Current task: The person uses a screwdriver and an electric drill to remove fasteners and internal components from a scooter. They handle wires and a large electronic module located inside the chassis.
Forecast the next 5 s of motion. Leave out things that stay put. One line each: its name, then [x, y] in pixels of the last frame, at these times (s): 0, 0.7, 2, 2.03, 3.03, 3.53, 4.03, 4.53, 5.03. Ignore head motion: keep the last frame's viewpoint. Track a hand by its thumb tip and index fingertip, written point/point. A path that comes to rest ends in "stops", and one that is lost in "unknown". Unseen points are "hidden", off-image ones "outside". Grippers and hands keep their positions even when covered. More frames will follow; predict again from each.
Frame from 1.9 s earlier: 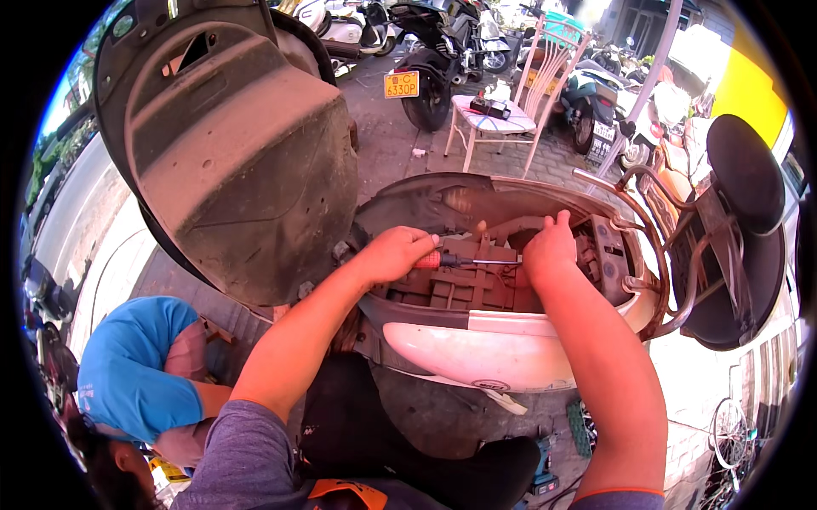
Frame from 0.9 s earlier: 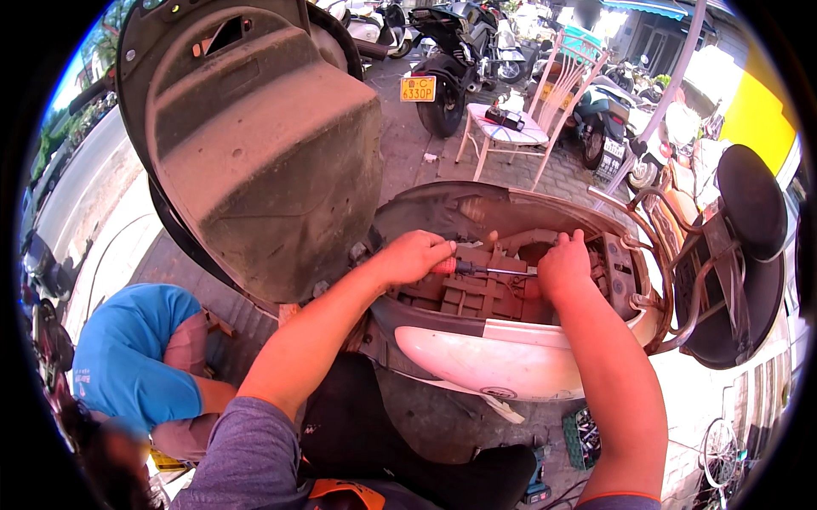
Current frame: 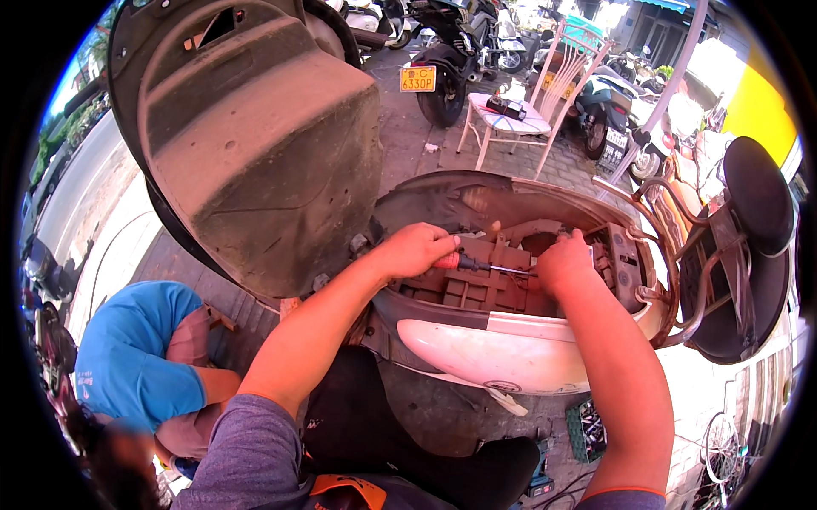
red-handled screwdriver: [468, 263] [471, 264] [503, 252] [503, 252] [490, 239] [490, 235] [490, 252] [491, 252] [513, 249]
left hand: [459, 239]/[440, 259] [461, 239]/[444, 261] [492, 256]/[479, 253] [492, 256]/[479, 253] [485, 242]/[476, 236] [488, 221]/[473, 232] [489, 250]/[470, 255] [498, 253]/[481, 250] [527, 263]/[519, 251]
right hand: [548, 271]/[552, 268] [548, 272]/[552, 267] [578, 242]/[597, 237] [578, 243]/[597, 237] [573, 250]/[591, 239] [574, 254]/[588, 241] stops

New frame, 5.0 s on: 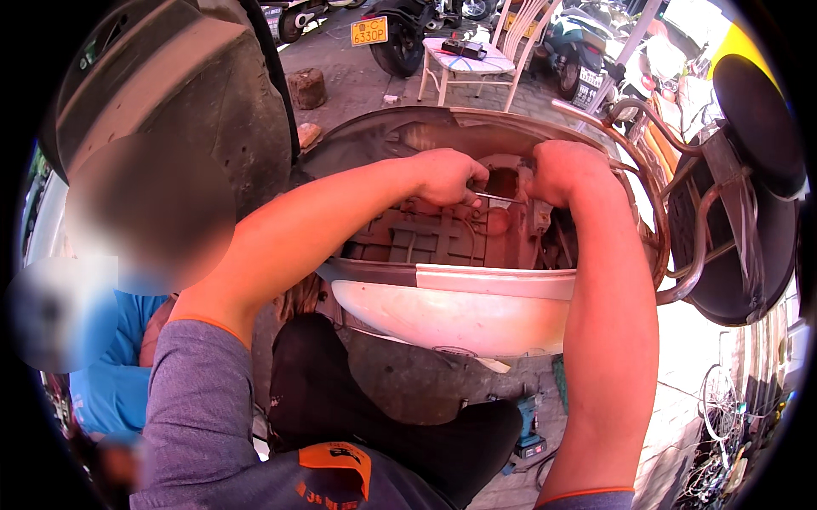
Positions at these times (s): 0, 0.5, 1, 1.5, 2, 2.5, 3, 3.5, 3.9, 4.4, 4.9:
red-handled screwdriver: [462, 190] [474, 200] [472, 199] [475, 195] [476, 196] [479, 199] [474, 197] [436, 186] [469, 194] stops
left hand: [479, 205]/[470, 192] [487, 204]/[478, 204] [494, 204]/[488, 201] [499, 198]/[493, 192] [500, 204]/[495, 196] [507, 205]/[498, 198] [506, 206]/[502, 197] [507, 202]/[500, 193] stops
right hand: [537, 190]/[548, 177] [534, 185]/[544, 176] [537, 188]/[546, 176] [536, 190]/[549, 178] [547, 236]/[554, 190] [548, 228]/[548, 177] [547, 227]/[548, 177] [548, 227]/[548, 177] [547, 226]/[548, 177] [549, 224]/[547, 175] [550, 217]/[551, 167]

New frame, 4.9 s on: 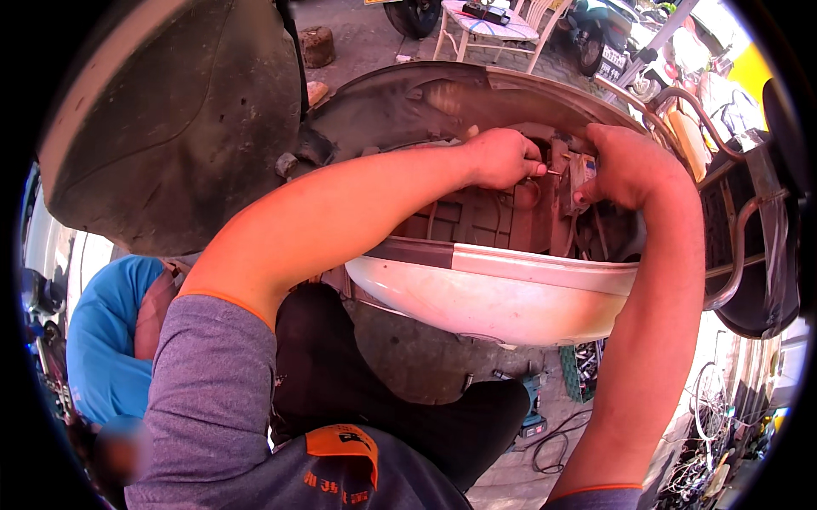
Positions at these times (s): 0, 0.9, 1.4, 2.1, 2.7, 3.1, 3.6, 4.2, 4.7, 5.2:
red-handled screwdriver: [504, 162] [462, 162] [506, 173] [506, 169] [504, 171] [474, 174] [429, 182] stops
small white circuit breaker with wires: [578, 178] [579, 180] [576, 181] [575, 181] [573, 179] [574, 178] [517, 139] [486, 162] [505, 200] [505, 200]
left hand: [545, 175]/[535, 171] [539, 179]/[532, 170] [540, 187]/[533, 176] [543, 176]/[531, 168] [546, 176]/[533, 179] [555, 185]/[552, 184] [506, 132]/[508, 145] [482, 110]/[489, 129] [487, 104]/[491, 123] [500, 86]/[503, 113]
right hand: [590, 199]/[593, 145] [592, 192]/[595, 150] [589, 195]/[594, 148] [591, 190]/[592, 150] [589, 192]/[592, 149] [583, 197]/[590, 156] [517, 143]/[552, 115] [474, 163]/[504, 137] [522, 107]/[525, 97] [502, 93]/[512, 86]

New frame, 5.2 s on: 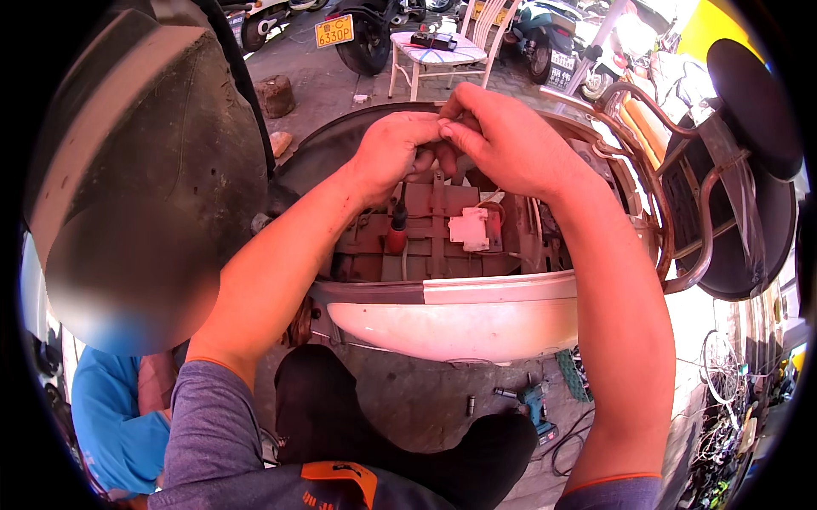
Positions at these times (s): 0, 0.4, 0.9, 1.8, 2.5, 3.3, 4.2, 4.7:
red-handled screwdriver: [398, 217] [398, 217] [406, 275] [422, 393] [732, 211] [743, 226] [747, 224] [743, 229]
left hand: [447, 119]/[454, 144] [437, 110]/[453, 145] [439, 106]/[429, 142] unknown
right hand: [450, 126]/[458, 117] [465, 144]/[474, 112] [588, 388]/[583, 387] [420, 415]/[467, 351] [701, 199]/[708, 201] [711, 216]/[720, 209] [717, 219]/[727, 214] [710, 223]/[723, 216]

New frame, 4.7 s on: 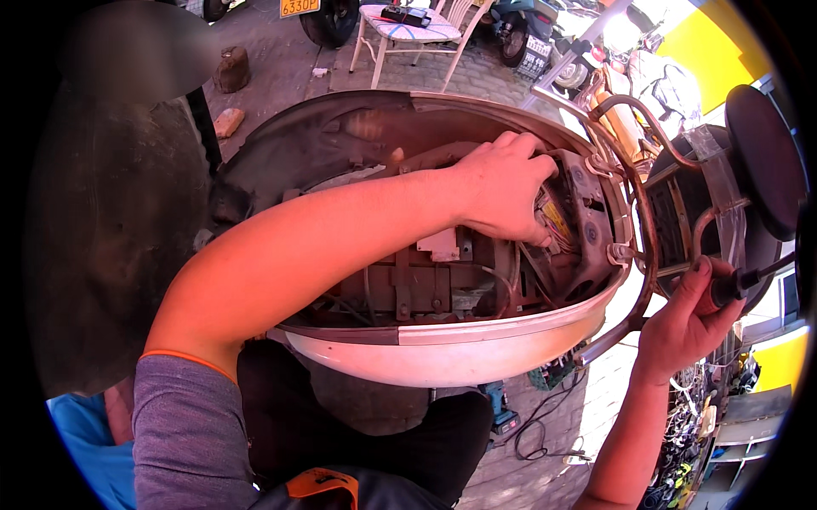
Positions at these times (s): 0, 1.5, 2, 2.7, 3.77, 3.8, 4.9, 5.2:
red-handled screwdriver: [733, 287] [708, 279] [708, 281] [694, 275] [674, 244] [671, 233] [630, 223] [630, 223]
metal controller module with yellow label: [549, 217] [537, 221] [532, 224] [528, 218] stops
left hand: [537, 234]/[551, 171] [501, 241]/[532, 172] [490, 233]/[528, 181] [481, 233]/[516, 176] [511, 206]/[504, 191] stops
right hand: [700, 269]/[712, 263] [677, 261]/[687, 261] [680, 263]/[686, 266] [667, 263]/[677, 262] [733, 226]/[730, 193] [737, 223]/[728, 191] [744, 200]/[694, 210] [744, 204]/[694, 214]

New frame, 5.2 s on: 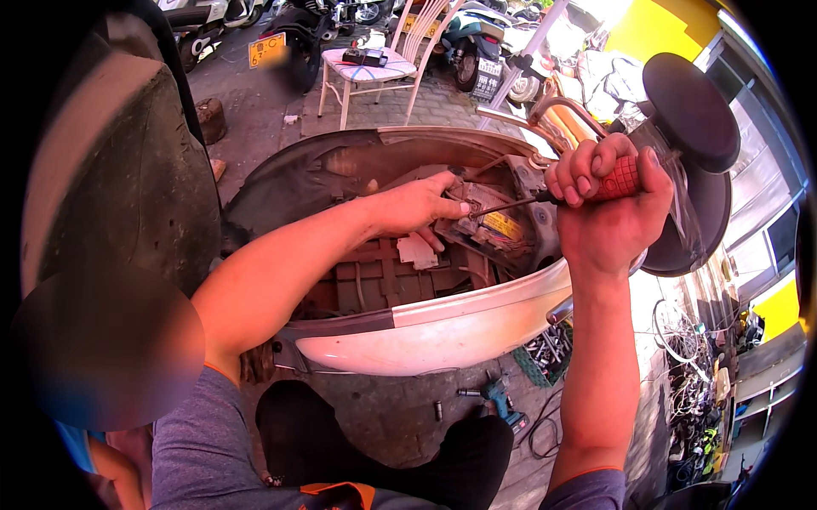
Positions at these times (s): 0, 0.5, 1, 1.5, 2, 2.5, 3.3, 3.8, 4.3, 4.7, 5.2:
red-handled screwdriver: [557, 194] [549, 176] [534, 175] [575, 187] [566, 137] [605, 247] hidden hidden hidden [493, 474] hidden
metal controller module with yellow label: [489, 221] [490, 220] [491, 222] [490, 220] [489, 222] [481, 213] [451, 184] [449, 187] [447, 191] [446, 193] [545, 246]
teal cordless drill: [502, 404] [502, 404] [502, 404] [502, 404] [502, 404] [502, 404] [502, 404] [502, 404] [502, 403] [530, 430] [561, 447]
left hand: [471, 207]/[467, 198] [475, 229]/[465, 197] [475, 237]/[465, 204] [475, 235]/[463, 204] [472, 238]/[460, 205] [472, 229]/[460, 198] [453, 205]/[443, 185] [347, 130]/[352, 137] [429, 178]/[421, 165] [448, 206]/[434, 180] [509, 290]/[535, 284]
right hand: [653, 150]/[607, 172] [615, 106]/[577, 124] [623, 106]/[589, 137] [605, 103]/[570, 125] [602, 97]/[578, 132] [608, 101]/[581, 138] [543, 416]/[539, 423] [480, 443]/[487, 442] [484, 404]/[497, 405] [515, 439]/[518, 434] [526, 470]/[531, 443]

